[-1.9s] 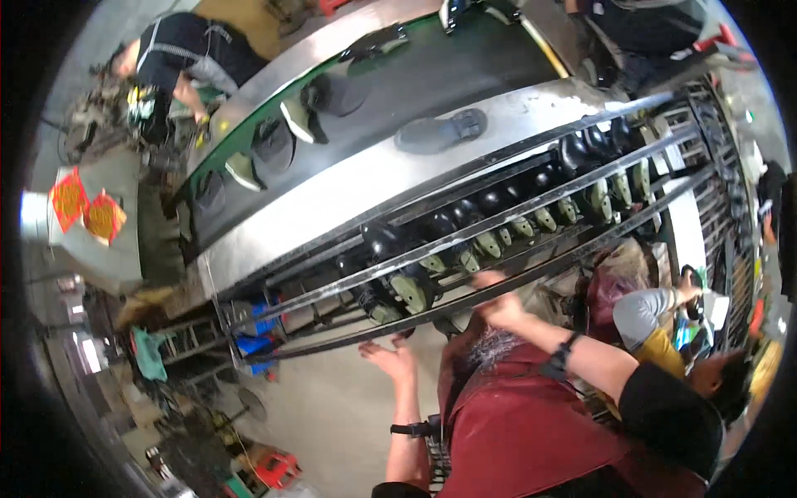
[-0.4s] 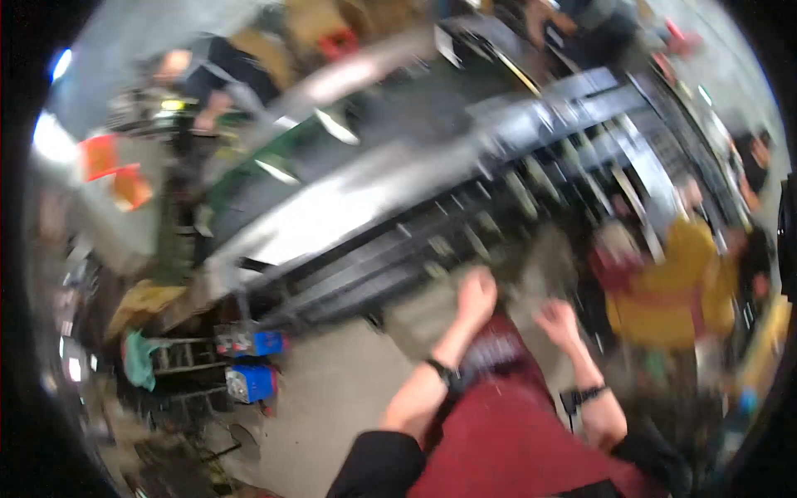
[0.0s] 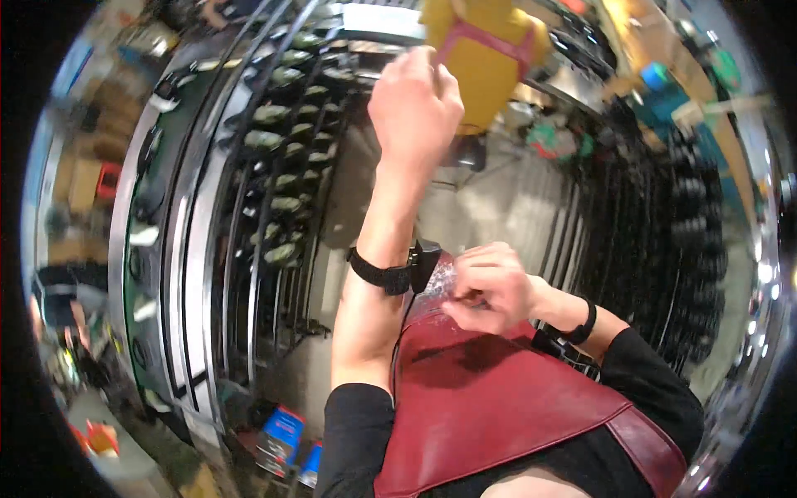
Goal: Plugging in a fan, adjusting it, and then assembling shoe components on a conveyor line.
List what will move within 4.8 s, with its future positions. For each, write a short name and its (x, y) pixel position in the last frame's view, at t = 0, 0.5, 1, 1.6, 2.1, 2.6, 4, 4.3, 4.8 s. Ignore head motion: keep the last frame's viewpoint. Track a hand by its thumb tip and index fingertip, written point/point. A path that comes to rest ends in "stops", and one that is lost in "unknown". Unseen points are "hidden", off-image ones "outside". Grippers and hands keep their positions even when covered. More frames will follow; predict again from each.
left hand: (441, 67)/(432, 55) (583, 246)/(580, 246) (578, 223)/(575, 219) (584, 155)/(581, 154) (582, 124)/(580, 125) (602, 54)/(596, 51) (625, 16)/(622, 12) (632, 16)/(629, 13) (655, 61)/(653, 58)
right hand: (455, 302)/(465, 296) (580, 230)/(579, 230) (614, 219)/(616, 218) (611, 148)/(608, 146) (609, 95)/(602, 91) (642, 66)/(644, 69) (644, 56)/(640, 57) (642, 60)/(636, 63) (627, 49)/(624, 53)

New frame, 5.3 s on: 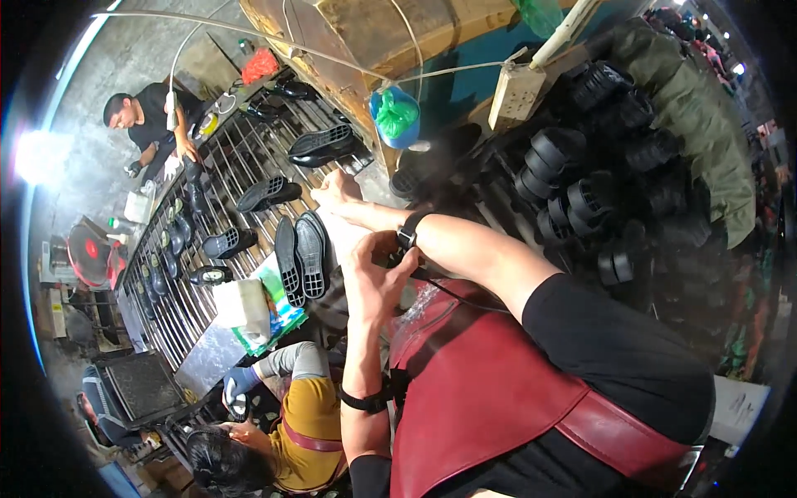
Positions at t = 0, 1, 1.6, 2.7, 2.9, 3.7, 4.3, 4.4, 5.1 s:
left hand: (416, 251)/(400, 236) (419, 248)/(408, 244) (300, 166)/(294, 174) (489, 230)/(498, 220) (477, 255)/(477, 241) (469, 287)/(476, 263) (460, 288)/(462, 275) (462, 284)/(465, 271) (474, 265)/(475, 256)
right hand: (335, 200)/(344, 206) (316, 226)/(323, 224) (371, 247)/(383, 243) (339, 302)/(338, 293) (344, 335)/(354, 324) (333, 355)/(336, 350) (359, 365)/(348, 372) (360, 367)/(349, 376) (357, 357)/(345, 368)

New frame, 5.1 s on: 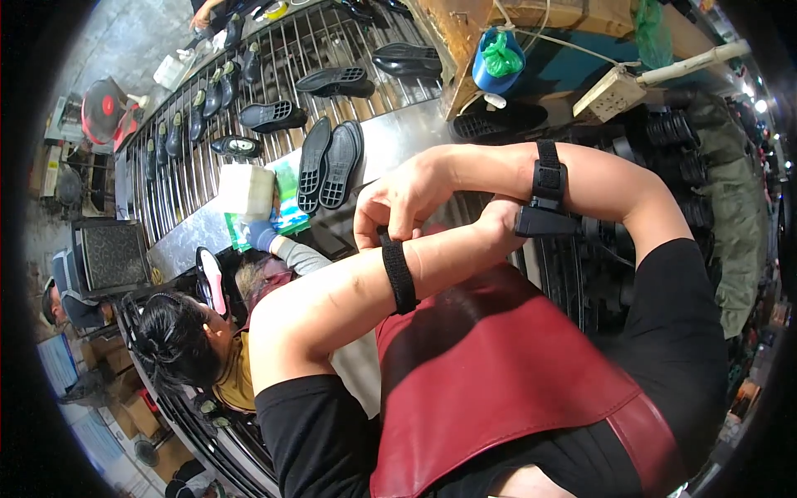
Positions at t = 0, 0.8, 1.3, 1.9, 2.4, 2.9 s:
left hand: (525, 217)/(528, 210) (492, 210)/(499, 199) (466, 195)/(471, 184) (442, 164)/(445, 155) (434, 146)/(435, 141) (400, 161)/(400, 157)
right hand: (407, 252)/(380, 264) (364, 237)/(349, 228) (345, 239)/(344, 231) (343, 236)/(348, 228) (330, 238)/(323, 220) (298, 246)/(288, 235)

